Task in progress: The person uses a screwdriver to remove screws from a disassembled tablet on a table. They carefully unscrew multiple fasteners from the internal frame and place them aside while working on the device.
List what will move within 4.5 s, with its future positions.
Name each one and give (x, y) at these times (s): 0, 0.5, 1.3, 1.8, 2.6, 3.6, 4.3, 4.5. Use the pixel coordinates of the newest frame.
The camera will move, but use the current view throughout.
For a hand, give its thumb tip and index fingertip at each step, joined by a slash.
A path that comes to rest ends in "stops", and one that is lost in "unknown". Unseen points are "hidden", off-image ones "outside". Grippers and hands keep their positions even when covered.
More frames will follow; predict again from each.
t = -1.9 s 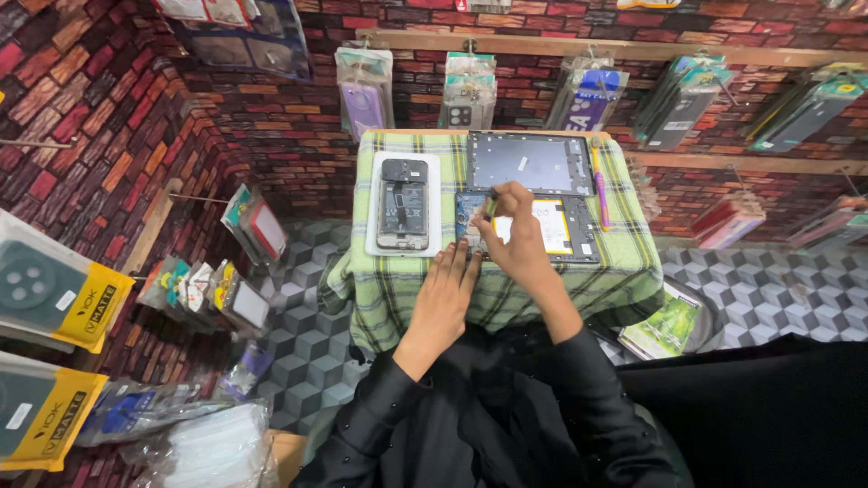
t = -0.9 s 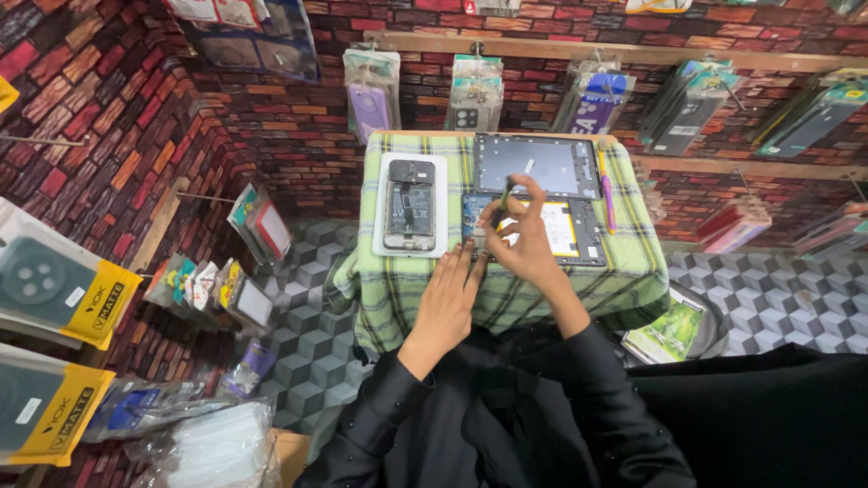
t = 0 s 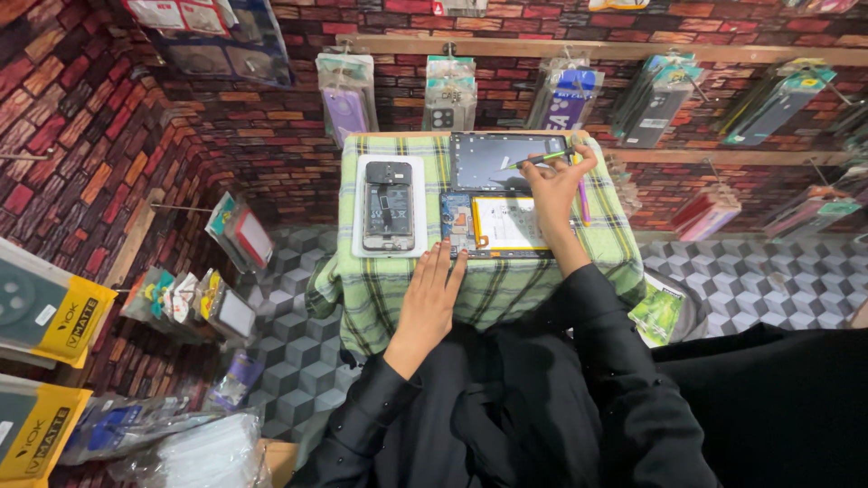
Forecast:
green and black precision screwdriver: (537, 160) (535, 163) (532, 165) (532, 164) (537, 163) (480, 195) stops
right hand: (526, 165)/(570, 143) (526, 168)/(567, 146) (526, 169)/(563, 147) (527, 168)/(564, 148) (530, 167)/(569, 147) (475, 197)/(505, 168) (480, 200)/(512, 170) (480, 200)/(512, 170)

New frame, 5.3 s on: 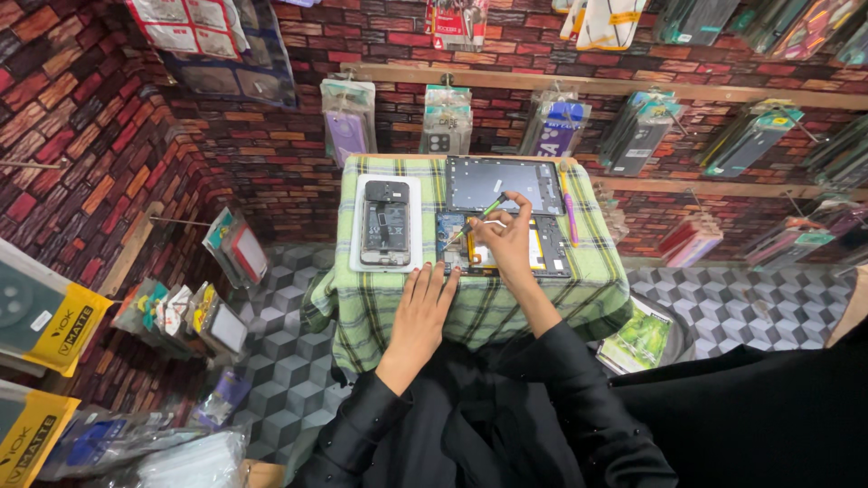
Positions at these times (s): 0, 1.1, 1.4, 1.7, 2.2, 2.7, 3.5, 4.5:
green and black precision screwdriver: (476, 221) (477, 221) (477, 222) (476, 223) (477, 224) (468, 234) (463, 244) (463, 246)
left hand: (430, 308)/(454, 266) (430, 310)/(453, 267) (430, 309)/(453, 266) (429, 310)/(454, 266) (430, 311)/(453, 267) (439, 293)/(439, 266) (447, 292)/(446, 286) (447, 295)/(445, 291)
right hand: (475, 223)/(505, 195) (475, 222)/(505, 197) (477, 227)/(506, 198) (477, 228)/(504, 199) (477, 226)/(505, 199) (477, 235)/(491, 200) (469, 247)/(478, 207) (468, 250)/(477, 208)

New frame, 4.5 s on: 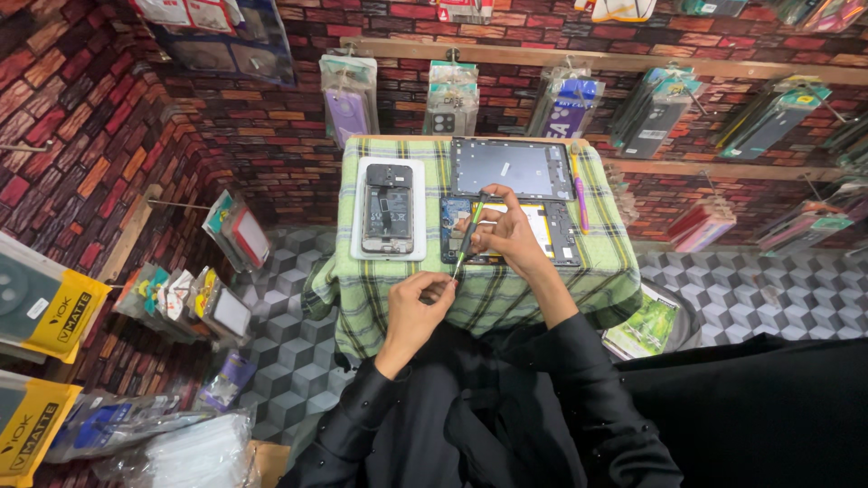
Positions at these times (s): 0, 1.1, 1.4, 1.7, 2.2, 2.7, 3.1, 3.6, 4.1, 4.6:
green and black precision screwdriver: (469, 232) (466, 234) (466, 234) (467, 234) (485, 206) stops
left hand: (452, 284)/(450, 280) (451, 287)/(448, 283) (451, 285)/(448, 282) (451, 283)/(449, 279) (447, 286)/(444, 250) (437, 289)/(444, 250) stops
right hand: (474, 237)/(484, 192) (472, 240)/(481, 194) (471, 240)/(480, 193) (472, 237)/(483, 192) (482, 207)/(509, 182) (481, 202)/(514, 183) stops

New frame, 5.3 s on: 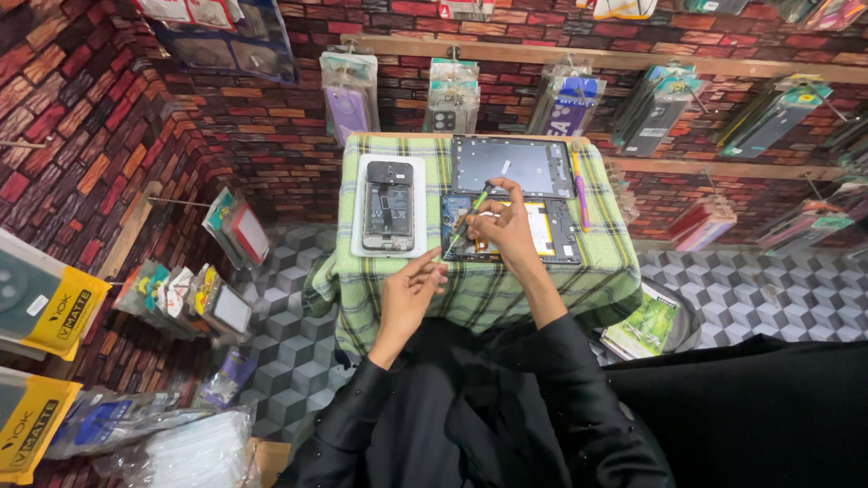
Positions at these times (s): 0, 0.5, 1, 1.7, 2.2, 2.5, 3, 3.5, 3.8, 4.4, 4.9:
green and black precision screwdriver: (468, 218) (469, 219) (497, 201) (495, 202) (496, 201) (496, 201) (501, 201) (481, 200) (478, 203) stops
left hand: (437, 272)/(438, 247) (441, 263)/(444, 254) (451, 220)/(445, 215) (453, 221)/(446, 217) (454, 223)/(446, 218) (455, 224)/(446, 219) (452, 234)/(446, 221) (451, 276)/(447, 254) (448, 279)/(447, 257) stops
right hand: (473, 221)/(493, 183) (471, 222)/(492, 184) (501, 203)/(529, 185) (498, 204)/(530, 185) (496, 203)/(529, 184) (496, 204)/(530, 184) (497, 205)/(536, 182) (476, 207)/(509, 175) (474, 210)/(503, 176) (475, 215)/(507, 183) (468, 216)/(494, 179)

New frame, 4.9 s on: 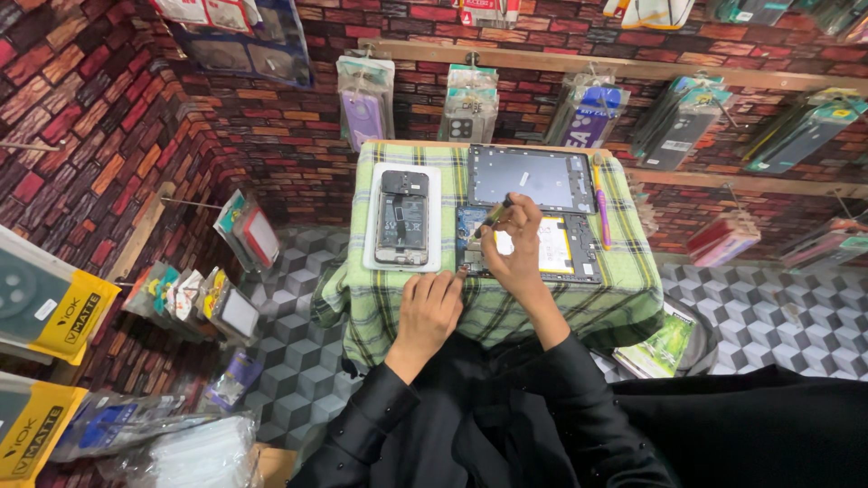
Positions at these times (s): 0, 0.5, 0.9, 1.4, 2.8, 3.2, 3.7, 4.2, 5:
green and black precision screwdriver: (490, 220) (472, 208) (472, 208) (469, 210) (499, 220) (559, 200) (595, 199) stops
right hand: (484, 229)/(512, 192) (469, 216)/(480, 182) (475, 217)/(487, 179) (457, 224)/(474, 183) (481, 229)/(523, 196) (549, 198)/(586, 191) (579, 200)/(630, 189) stops

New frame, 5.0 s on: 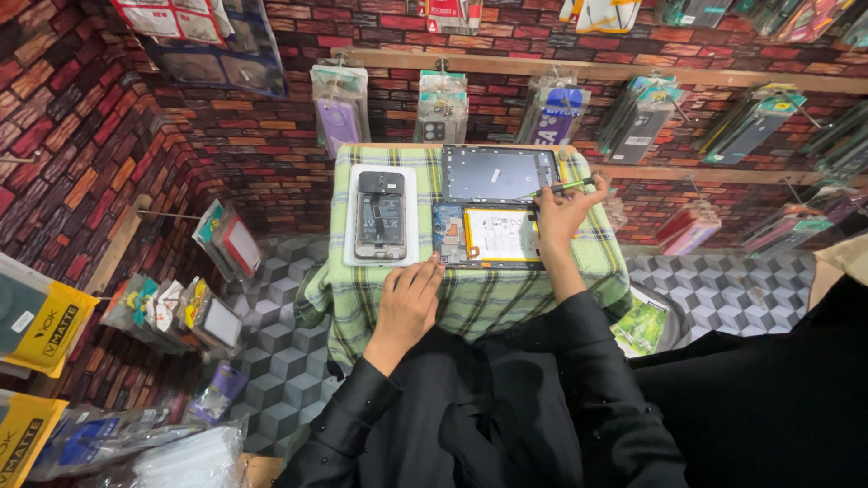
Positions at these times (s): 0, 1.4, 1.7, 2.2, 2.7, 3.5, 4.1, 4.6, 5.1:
green and black precision screwdriver: (562, 187) (467, 208) (465, 214) (470, 209) (495, 198) (485, 211) (478, 213) (473, 215) (465, 223)
right hand: (546, 190)/(594, 174) (458, 221)/(487, 176) (459, 226)/(486, 179) (462, 221)/(491, 175) (482, 205)/(523, 173) (473, 217)/(506, 178) (465, 223)/(494, 178) (461, 227)/(487, 181) (456, 232)/(474, 193)

